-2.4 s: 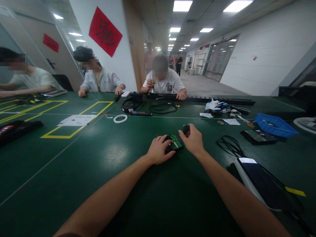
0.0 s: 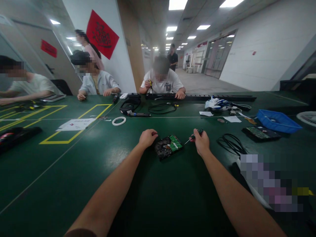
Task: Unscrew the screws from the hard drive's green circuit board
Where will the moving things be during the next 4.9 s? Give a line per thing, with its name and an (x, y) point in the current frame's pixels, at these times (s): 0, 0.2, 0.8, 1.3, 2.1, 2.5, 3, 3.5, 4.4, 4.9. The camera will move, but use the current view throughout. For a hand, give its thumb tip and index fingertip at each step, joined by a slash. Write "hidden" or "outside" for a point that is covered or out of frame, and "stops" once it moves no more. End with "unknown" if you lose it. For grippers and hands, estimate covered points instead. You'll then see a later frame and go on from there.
green-handled screwdriver: (194, 136) (193, 136) (195, 137) (194, 144) (189, 148) (189, 148) (190, 149) (192, 147) (186, 143) (185, 142)
left hand: (157, 135)/(157, 133) (156, 135)/(157, 136) (156, 130)/(157, 130) (173, 136)/(173, 134) (178, 141)/(180, 141) (179, 142)/(180, 142) (180, 144)/(181, 143) (175, 141)/(178, 141) (173, 147)/(175, 143) (172, 147)/(175, 143)
right hand: (194, 129)/(195, 131) (194, 130)/(195, 131) (194, 130)/(195, 131) (187, 137)/(187, 138) (181, 141)/(180, 143) (181, 143)/(180, 143) (181, 143)/(181, 143) (183, 143)/(184, 143) (179, 147)/(181, 147) (179, 147)/(180, 147)

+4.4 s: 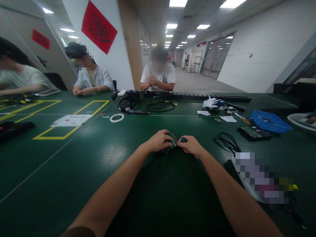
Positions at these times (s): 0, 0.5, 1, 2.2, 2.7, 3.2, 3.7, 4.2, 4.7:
green-handled screwdriver: (184, 140) (183, 140) (184, 140) (184, 141) (189, 146) (188, 138) (187, 131) (190, 129) (190, 129)
left hand: (171, 145)/(174, 141) (171, 144)/(174, 141) (171, 144)/(174, 140) (171, 144)/(174, 140) (173, 147)/(174, 140) (174, 150)/(172, 139) (174, 155)/(170, 136) (174, 157)/(172, 139) (172, 154)/(172, 138)
right hand: (177, 145)/(179, 144) (177, 144)/(179, 144) (178, 142)/(179, 142) (179, 144)/(178, 143) (182, 138)/(180, 139) unknown

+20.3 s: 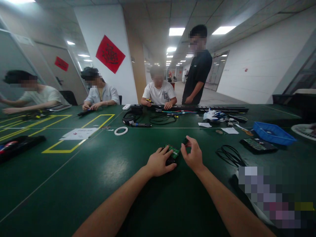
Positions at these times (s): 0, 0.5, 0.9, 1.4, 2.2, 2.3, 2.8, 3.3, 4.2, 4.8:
right hand: (183, 145)/(187, 136) (183, 146)/(187, 137) (183, 146)/(188, 137) (183, 145)/(188, 136) (186, 143)/(186, 136) (186, 141)/(186, 135) (182, 136)/(182, 136) (179, 139)/(182, 138) (181, 142)/(180, 140) (181, 143)/(178, 140)

